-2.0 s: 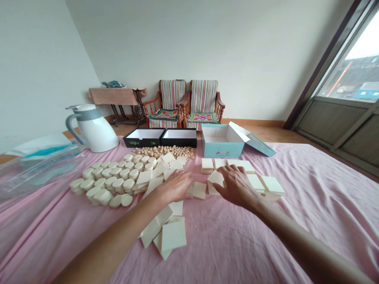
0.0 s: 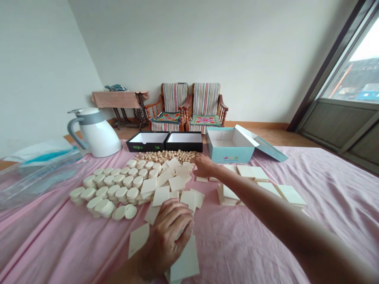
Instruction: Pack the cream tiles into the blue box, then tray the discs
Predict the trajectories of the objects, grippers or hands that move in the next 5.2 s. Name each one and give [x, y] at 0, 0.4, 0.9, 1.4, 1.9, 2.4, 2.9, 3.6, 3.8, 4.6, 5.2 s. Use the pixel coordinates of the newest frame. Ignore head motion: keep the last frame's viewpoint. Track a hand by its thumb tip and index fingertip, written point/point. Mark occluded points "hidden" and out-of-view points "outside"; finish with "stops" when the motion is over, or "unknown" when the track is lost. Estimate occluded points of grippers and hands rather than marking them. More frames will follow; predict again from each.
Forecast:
cream square tile: hidden [188, 167] [200, 172] [199, 174] [200, 175] [201, 175] [201, 175] hidden hidden hidden hidden
cream square tile: hidden hidden [182, 172] [182, 172] [183, 172] [195, 164] [200, 165] [199, 172] [202, 176] hidden hidden
cream square tile: hidden hidden hidden hidden hidden [174, 165] [174, 165] [174, 165] [174, 165] [199, 166] hidden
right hand: [196, 172]/[192, 166] [192, 174]/[191, 162] [204, 181]/[202, 168] [200, 183]/[199, 169] [188, 177]/[184, 166] [192, 167]/[195, 163] [196, 168]/[200, 164] [199, 181]/[196, 166] [191, 171]/[189, 161] [201, 173]/[197, 162] [187, 184]/[179, 174]

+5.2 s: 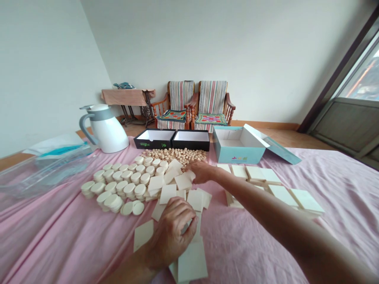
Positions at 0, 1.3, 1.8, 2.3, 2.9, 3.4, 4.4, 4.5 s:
cream square tile: [189, 175] [208, 173] hidden hidden hidden hidden hidden hidden
cream square tile: hidden [174, 166] [174, 166] [177, 167] [209, 166] stops
left hand: [196, 216]/[197, 224] [196, 218]/[197, 225] [197, 218]/[197, 226] [197, 217]/[196, 226] [196, 216]/[197, 222] [203, 215]/[209, 207] [211, 204]/[208, 195] [211, 205]/[207, 194]
right hand: [194, 182]/[186, 172] [189, 163]/[185, 158] [183, 166]/[179, 162] [183, 171]/[176, 164] [210, 171]/[210, 160] [227, 222]/[225, 230] [227, 222]/[224, 226] [228, 222]/[224, 225]

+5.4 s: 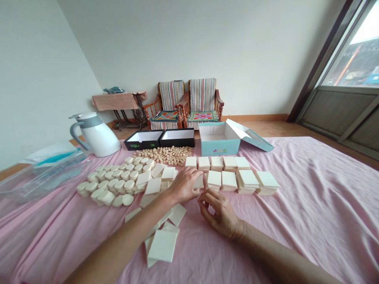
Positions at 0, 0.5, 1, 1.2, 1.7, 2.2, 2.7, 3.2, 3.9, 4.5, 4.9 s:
cream square tile: hidden [186, 187] [187, 185] [194, 179] [196, 181] stops
cream square tile: hidden hidden hidden hidden [169, 173] [169, 173] [171, 173] [175, 168] [189, 160] stops
cream square tile: hidden hidden hidden hidden hidden hidden hidden hidden hidden [173, 172] [194, 180]
left hand: [200, 189]/[205, 175] [192, 191]/[192, 179] [187, 191]/[189, 179] [196, 186]/[197, 172] [198, 188]/[200, 172] [200, 190]/[204, 172] [172, 180]/[178, 165] [176, 173]/[181, 162] [183, 165]/[188, 157] [172, 176]/[179, 169] [196, 174]/[199, 166]
right hand: [203, 205]/[200, 207] [203, 205]/[199, 208] [203, 205]/[199, 207] [204, 206]/[199, 208] [204, 206]/[199, 208] [204, 207]/[200, 210] [203, 206]/[201, 211] [202, 207]/[201, 211] [201, 208]/[200, 212] [201, 206]/[200, 212] [205, 197]/[204, 182]

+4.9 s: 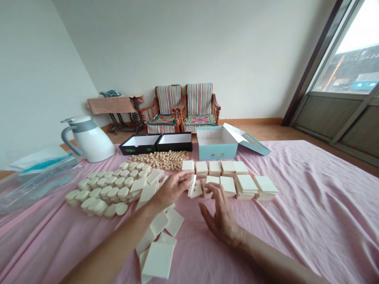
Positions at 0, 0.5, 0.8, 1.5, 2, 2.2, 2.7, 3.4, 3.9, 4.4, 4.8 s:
cream square tile: [192, 186] [197, 197] [203, 165] stops
cream square tile: hidden [167, 182] [167, 182] [167, 182] [164, 183] [176, 176] [216, 161] [214, 164] stops
left hand: [194, 180]/[197, 172] [189, 192]/[194, 186] [150, 181]/[152, 175] [147, 181]/[150, 177] [148, 182]/[151, 178] [149, 183]/[151, 178] [181, 176]/[182, 158] [164, 168]/[166, 150] [140, 168]/[140, 156] [125, 165]/[123, 156] [143, 168]/[144, 160]
right hand: [204, 205]/[202, 188] [202, 207]/[200, 182] [206, 175]/[204, 160] [187, 174]/[182, 168] [166, 190]/[168, 183] [177, 184]/[176, 171] [218, 170]/[211, 157] [199, 169]/[195, 165] [163, 196]/[160, 190] [176, 221]/[174, 206] [179, 234]/[171, 216]

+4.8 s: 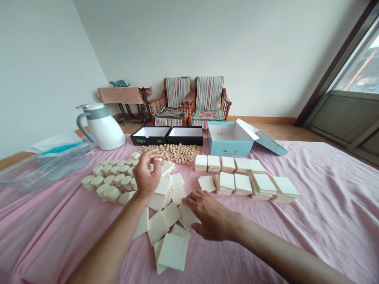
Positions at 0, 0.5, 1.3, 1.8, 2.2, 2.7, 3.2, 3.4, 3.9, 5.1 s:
cream square tile: [188, 213] [228, 157] [227, 160] stops
cream square tile: hidden hidden [175, 178] [212, 163] [240, 160] stops
cream square tile: hidden hidden hidden [177, 182] [177, 182] [177, 182] [178, 179] [200, 166] [255, 159] [238, 143]
left hand: [157, 158]/[158, 151] [161, 160]/[162, 152] [161, 161]/[164, 153] [161, 161]/[163, 154] [162, 162]/[165, 155] stops
right hand: [193, 228]/[184, 209] [230, 164]/[226, 152] [178, 185]/[172, 176] [211, 169]/[213, 160] [237, 159]/[246, 161] [185, 191]/[180, 183] [187, 185]/[182, 179] [206, 176]/[204, 167] [255, 161]/[260, 163] [233, 149]/[232, 138]

